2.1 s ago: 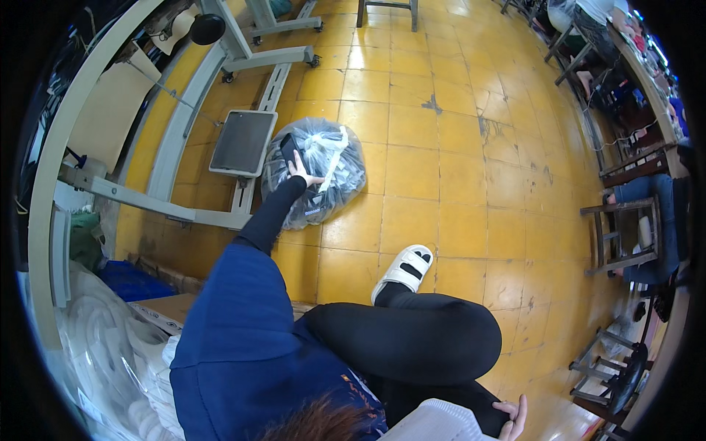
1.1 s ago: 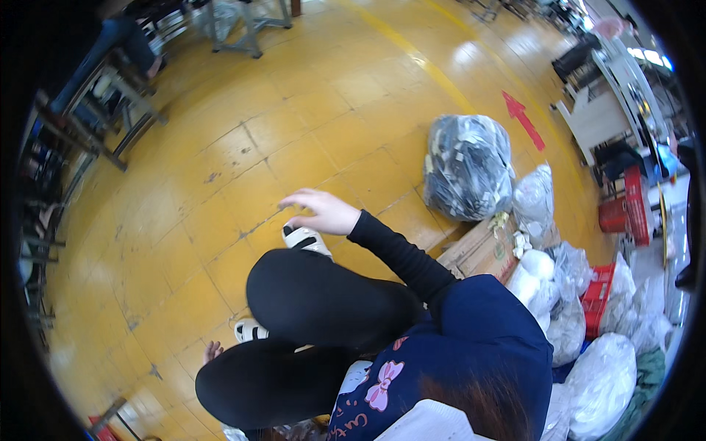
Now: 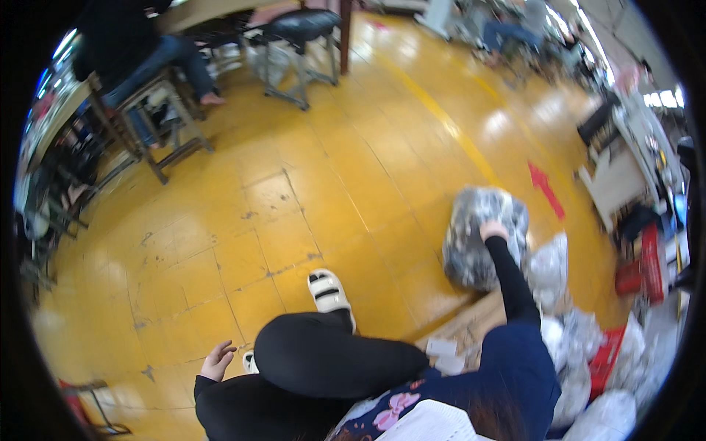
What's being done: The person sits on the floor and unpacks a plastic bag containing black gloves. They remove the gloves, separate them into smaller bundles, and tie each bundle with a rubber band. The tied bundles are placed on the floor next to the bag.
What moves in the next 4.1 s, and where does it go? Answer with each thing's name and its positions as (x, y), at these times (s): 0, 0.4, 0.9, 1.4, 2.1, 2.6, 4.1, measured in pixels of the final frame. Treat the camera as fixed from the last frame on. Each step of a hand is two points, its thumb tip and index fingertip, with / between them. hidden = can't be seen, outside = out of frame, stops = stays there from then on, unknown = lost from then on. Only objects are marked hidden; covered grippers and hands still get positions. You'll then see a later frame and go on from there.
clear plastic bag of black fabric pieces: (484, 237) (463, 245) (378, 260) (348, 233) (342, 233) (339, 239) (347, 240)
left hand: (230, 353)/(229, 341) (242, 348)/(243, 335) (223, 294)/(227, 271) (323, 265)/(331, 248) (337, 258)/(334, 250) (359, 261)/(360, 252) (361, 256)/(355, 262)
right hand: (482, 223)/(485, 226) (432, 228)/(439, 233) (298, 301)/(308, 302) (357, 271)/(354, 266) (361, 259)/(367, 259) (354, 271)/(361, 271) (356, 263)/(358, 259)

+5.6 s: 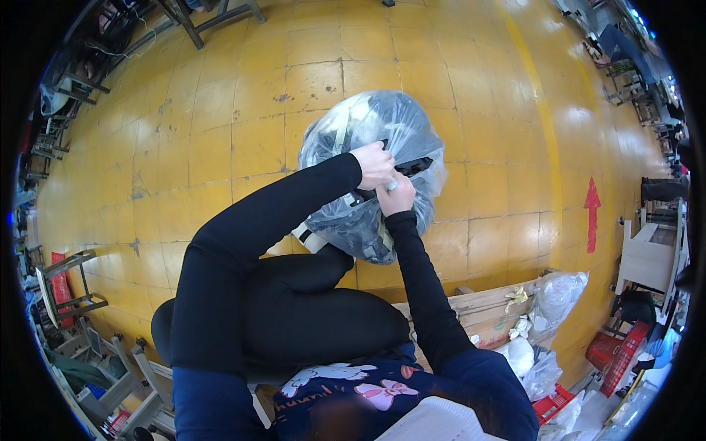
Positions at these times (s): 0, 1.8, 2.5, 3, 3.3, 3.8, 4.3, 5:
clear plastic bag of black fabric pieces: (371, 174) (379, 187) (374, 179) (372, 176) stops
bundle of black and grey glove pieces: hidden (352, 206) (352, 206) (352, 206) (352, 206) (335, 213) (329, 200) (331, 200)
left hand: (378, 177)/(373, 172) (341, 186)/(343, 177) (326, 227)/(320, 223) (309, 222)/(316, 219) (286, 206)/(299, 199) (319, 199)/(339, 189) (322, 174)/(319, 133) (314, 189)/(318, 188)
right hand: (378, 179)/(385, 179) (401, 228)/(410, 214) (370, 276)/(371, 270) (360, 270)/(359, 258) (367, 282)/(360, 263) (346, 225)/(348, 191) (343, 217)/(333, 174) (375, 195)/(362, 165)

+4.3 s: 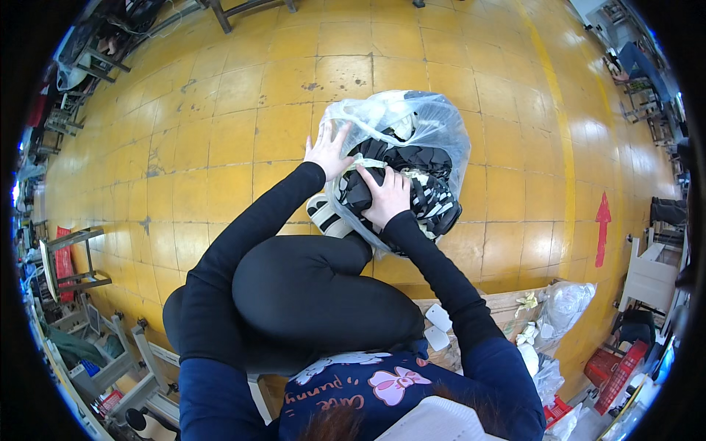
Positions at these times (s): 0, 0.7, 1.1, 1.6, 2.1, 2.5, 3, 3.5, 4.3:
bundle of black and grey glove pieces: (367, 183) (367, 184) (369, 183) (386, 187) (372, 177) (387, 182) (404, 196) (341, 134) (338, 132)
left hand: (349, 163)/(349, 123) (339, 179)/(342, 178) (341, 180)/(348, 178) (348, 191)/(372, 188) (341, 186)/(343, 175) (349, 186)/(365, 161) (359, 183)/(376, 152) (307, 138)/(320, 136) (341, 131)/(341, 128)
right hand: (367, 208)/(361, 163) (401, 189)/(389, 158) (358, 161)/(380, 157) (399, 167)/(407, 171) (373, 181)/(400, 178) (415, 167)/(408, 175) (466, 202)/(443, 195) (347, 193)/(315, 203) (369, 167)/(371, 157)

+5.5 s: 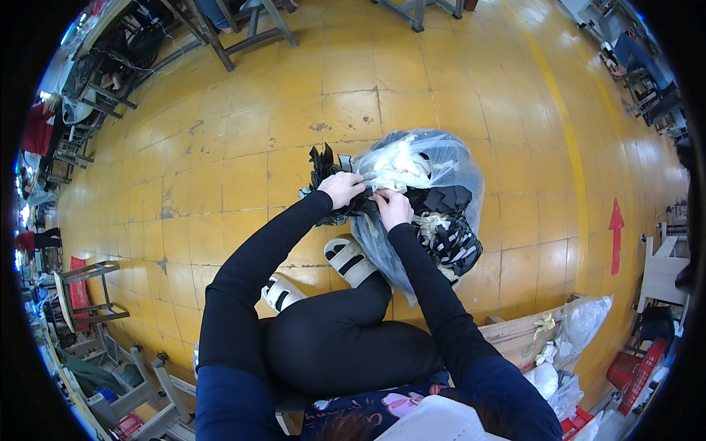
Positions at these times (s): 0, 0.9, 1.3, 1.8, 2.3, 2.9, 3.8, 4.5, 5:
left hand: (365, 184)/(356, 189) (363, 181)/(357, 182) (365, 192)/(369, 175) (369, 194)/(367, 180) (359, 188)/(361, 181) (360, 180)/(355, 172) (360, 181)/(359, 170) (355, 188)/(355, 179) (354, 191)/(353, 190)
right hand: (376, 196)/(380, 194) (394, 196)/(398, 203) (379, 198)/(379, 188) (382, 195)/(386, 191) (381, 193)/(386, 191) (380, 191)/(388, 191) (378, 192)/(388, 193) (375, 199)/(385, 192) (383, 195)/(392, 194)

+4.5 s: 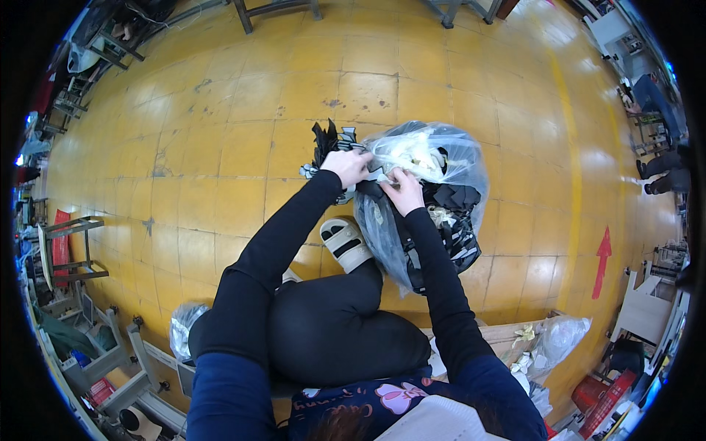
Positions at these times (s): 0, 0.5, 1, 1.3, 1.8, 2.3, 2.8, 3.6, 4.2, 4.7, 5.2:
large bundle of cream fabric strips: (410, 157) (410, 157) (410, 157) (407, 157) (407, 157) (418, 179) (489, 239) (402, 246) (415, 239) (389, 237) (525, 256)
left hand: (363, 171)/(365, 162) (361, 173)/(360, 172) (369, 179)/(379, 169) (374, 197)/(371, 178) (367, 178)/(362, 174) (354, 172)/(358, 172) (376, 168)/(379, 153) (402, 223)/(395, 193) (394, 209)/(379, 165) (340, 204)/(327, 150) (358, 270)/(385, 225)
right hand: (382, 185)/(393, 179) (390, 182)/(399, 182) (387, 188)/(390, 175) (386, 185)/(388, 180) (386, 184)/(391, 182) (430, 191)/(431, 190) (516, 278)/(519, 282) (489, 226)/(492, 216) (434, 164)/(459, 146) (463, 183)/(476, 171) (501, 265)/(501, 240)

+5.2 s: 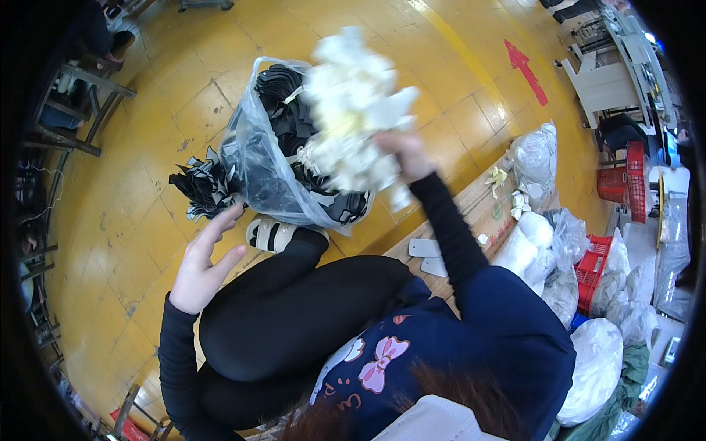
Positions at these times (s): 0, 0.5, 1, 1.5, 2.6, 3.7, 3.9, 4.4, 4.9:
large bundle of cream fabric strips: (356, 116) (517, 223) (497, 213) stops
left hand: (245, 253)/(234, 203) (249, 254)/(249, 233) (274, 291)/(269, 256) (270, 295)/(262, 260) (334, 153)/(307, 154) (327, 167)/(317, 173) (325, 167)/(314, 172) (322, 164)/(315, 165) (316, 164)/(315, 165)
right hand: (378, 142)/(366, 122) (486, 229)/(504, 217) (306, 151)/(308, 135) (331, 172)/(322, 133) (344, 165)/(347, 162) (337, 168)/(341, 162) (333, 165)/(337, 155) (334, 145)/(337, 144) (341, 135)/(344, 137)

